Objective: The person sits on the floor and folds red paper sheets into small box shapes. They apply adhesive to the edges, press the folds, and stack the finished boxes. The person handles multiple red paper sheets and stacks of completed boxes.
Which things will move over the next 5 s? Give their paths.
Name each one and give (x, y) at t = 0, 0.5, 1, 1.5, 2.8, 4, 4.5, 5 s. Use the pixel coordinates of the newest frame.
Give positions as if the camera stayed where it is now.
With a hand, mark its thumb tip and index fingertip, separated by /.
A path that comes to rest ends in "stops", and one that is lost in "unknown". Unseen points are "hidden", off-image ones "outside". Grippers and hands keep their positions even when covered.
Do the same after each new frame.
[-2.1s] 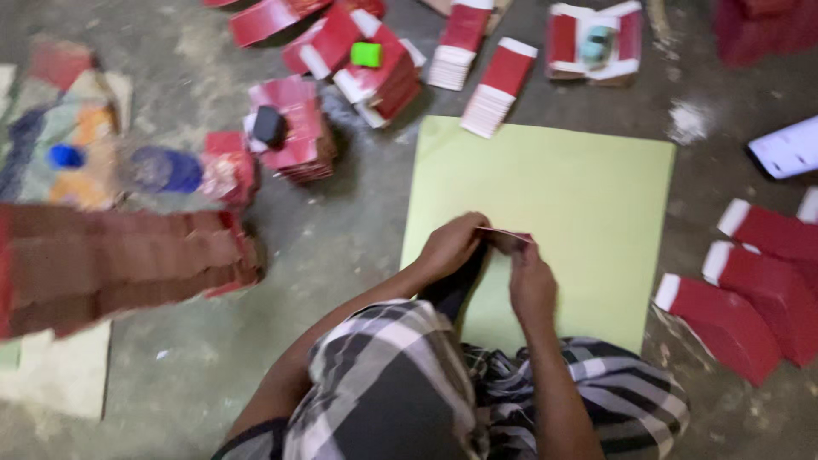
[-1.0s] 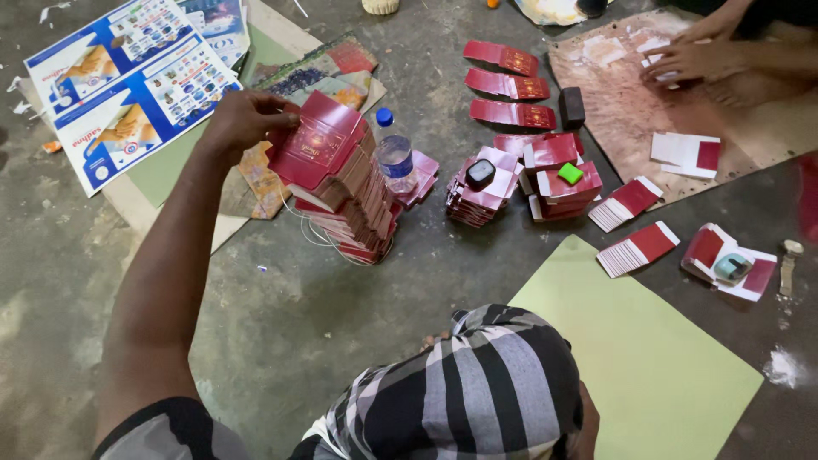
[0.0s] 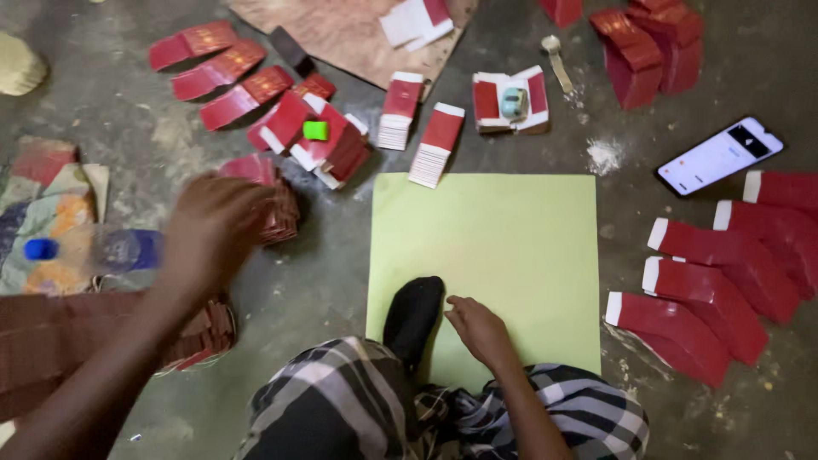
bundle of red and white paper box blanks: (437, 144) (437, 144) (437, 145) (439, 146) (462, 249) (459, 272) (470, 263) (445, 258)
left hand: (262, 219)/(267, 198) (444, 140)/(460, 140) (450, 160)/(460, 160) (443, 164)/(453, 163) (430, 268)/(441, 256) (443, 262)/(450, 260) (440, 258)/(447, 254) (426, 251)/(430, 242)
right hand: (449, 312)/(452, 299) (460, 290)/(462, 275) (460, 293)/(462, 282) (456, 296)/(460, 283) (458, 269)/(470, 281) (453, 259)/(457, 258) (455, 264)/(460, 260) (487, 294)/(487, 292)

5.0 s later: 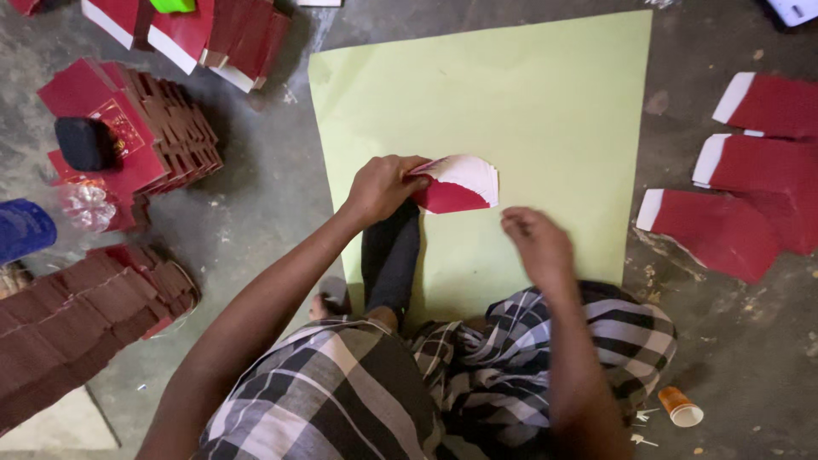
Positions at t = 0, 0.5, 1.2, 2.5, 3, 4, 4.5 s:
bundle of red and white paper box blanks: (452, 184) (454, 199) (453, 195) (430, 202) (430, 204) (436, 199) (438, 199)
left hand: (427, 181)/(429, 164) (428, 197)/(437, 172) (423, 190)/(428, 169) (425, 226)/(431, 186) (421, 227)/(433, 188) (425, 231)/(434, 189) (427, 233)/(435, 186)
right hand: (508, 223)/(506, 216) (539, 211)/(534, 202) (659, 73)/(671, 22) (516, 176)/(529, 166) (518, 169)/(519, 166) (486, 186)/(492, 184) (480, 184)/(485, 176)

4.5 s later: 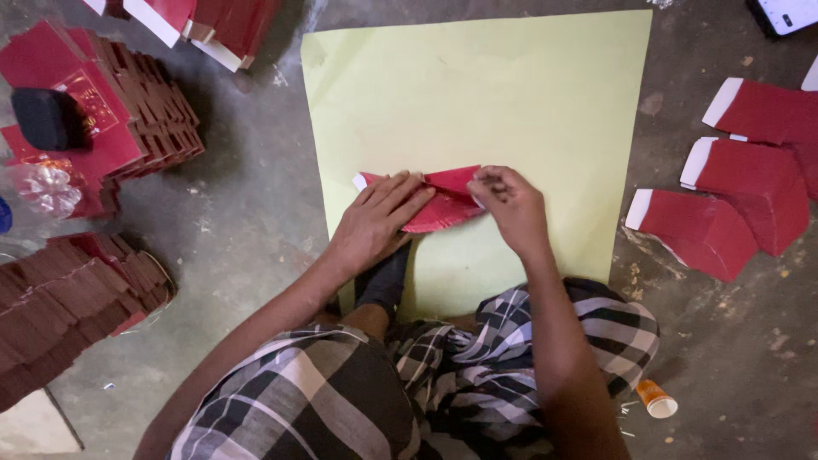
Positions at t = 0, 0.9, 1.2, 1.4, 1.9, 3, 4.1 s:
right hand: (477, 183)/(481, 174) (470, 181)/(476, 168) (471, 178)/(473, 170) (468, 179)/(470, 171) (464, 180)/(469, 169) (462, 178)/(465, 167) (458, 177)/(462, 166)

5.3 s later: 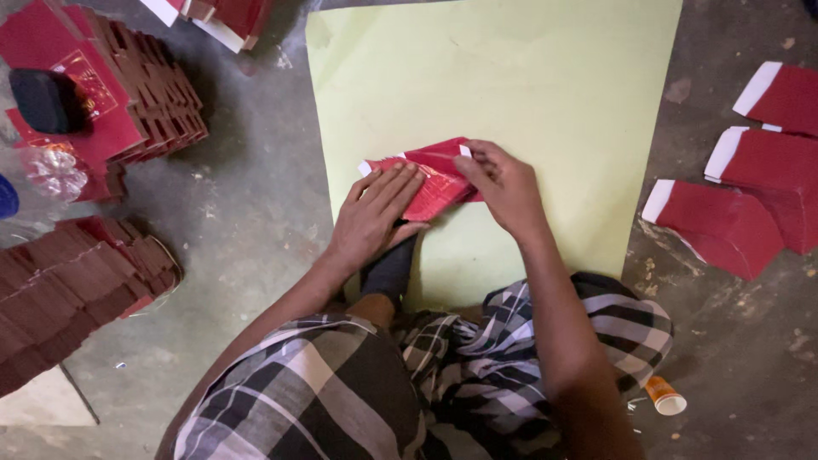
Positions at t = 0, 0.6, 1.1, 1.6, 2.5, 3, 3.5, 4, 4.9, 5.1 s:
left hand: (426, 226)/(418, 169) (427, 228)/(415, 170) (427, 226)/(415, 170) (424, 225)/(410, 171) (420, 221)/(406, 165) stops
right hand: (460, 166)/(465, 153) (455, 167)/(463, 150) (456, 168)/(462, 151) (455, 165)/(463, 148) (449, 159)/(458, 142) (443, 160)/(451, 143) (444, 158)/(451, 142) (442, 161)/(452, 143) (431, 157)/(443, 139) (433, 156)/(442, 139)

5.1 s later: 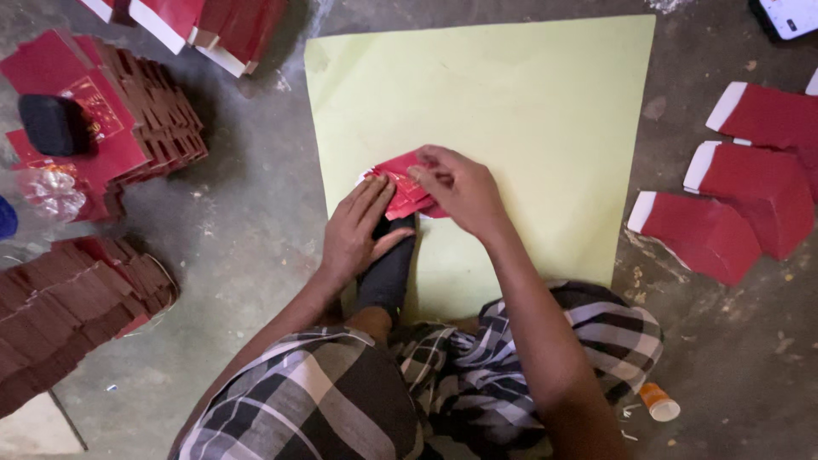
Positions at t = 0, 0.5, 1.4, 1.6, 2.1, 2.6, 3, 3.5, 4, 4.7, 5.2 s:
bundle of red and white paper box blanks: (406, 185) (407, 181) (405, 179) (404, 178) (404, 179) (407, 175) (406, 186) (432, 186) (437, 192) (439, 195) (466, 188)
left hand: (407, 232)/(389, 182) (407, 231)/(384, 183) (403, 227)/(381, 181) (403, 231)/(382, 181) (398, 226)/(381, 185) (392, 218)/(380, 182) (396, 214)/(377, 176) (416, 191)/(406, 154) (424, 197)/(408, 157) (412, 219)/(419, 182) outside
right hand: (420, 174)/(428, 158) (416, 175)/(425, 159) (412, 178)/(422, 156) (409, 178)/(419, 159) (412, 177)/(419, 160) (409, 181)/(414, 161) (408, 176)/(412, 152) (424, 228)/(426, 191) (452, 205)/(486, 184) (502, 201)/(514, 212) (513, 158)/(518, 168)

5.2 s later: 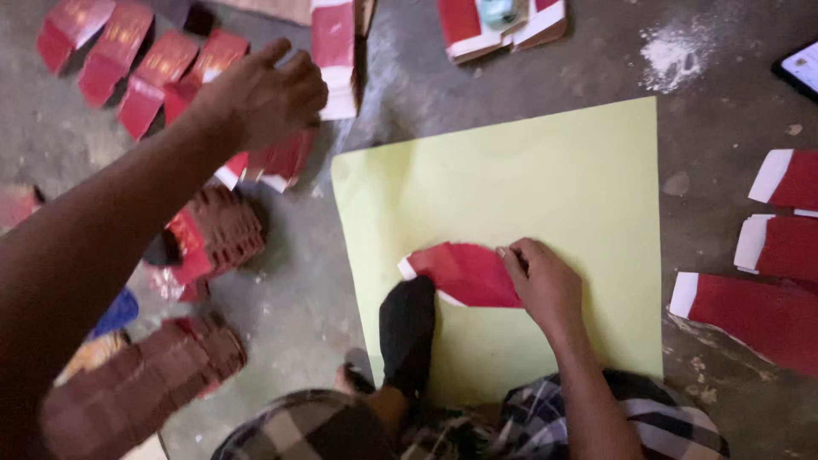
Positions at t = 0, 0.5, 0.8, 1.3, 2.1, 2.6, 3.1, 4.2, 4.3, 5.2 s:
bundle of red and white paper box blanks: (335, 54) (318, 65) (326, 67) (315, 67) (418, 297) (410, 282) (410, 249) (438, 286) (445, 267) (454, 296)
left hand: (300, 117)/(317, 91) (324, 67)/(352, 73) (338, 75)/(350, 76) (323, 81)/(337, 79) (409, 323)/(405, 299) (394, 291)/(406, 278) (384, 271)/(382, 252) (415, 296)/(428, 277) (414, 296)/(427, 276) (429, 313)/(441, 301)
right hand: (503, 250)/(513, 256) (498, 242)/(506, 251) (497, 237)/(506, 245) (497, 240)/(508, 251) (430, 326)/(431, 314) (415, 298)/(414, 291) (408, 272)/(415, 253) (435, 293)/(424, 286) (438, 290)/(434, 281) (456, 304)/(460, 294)

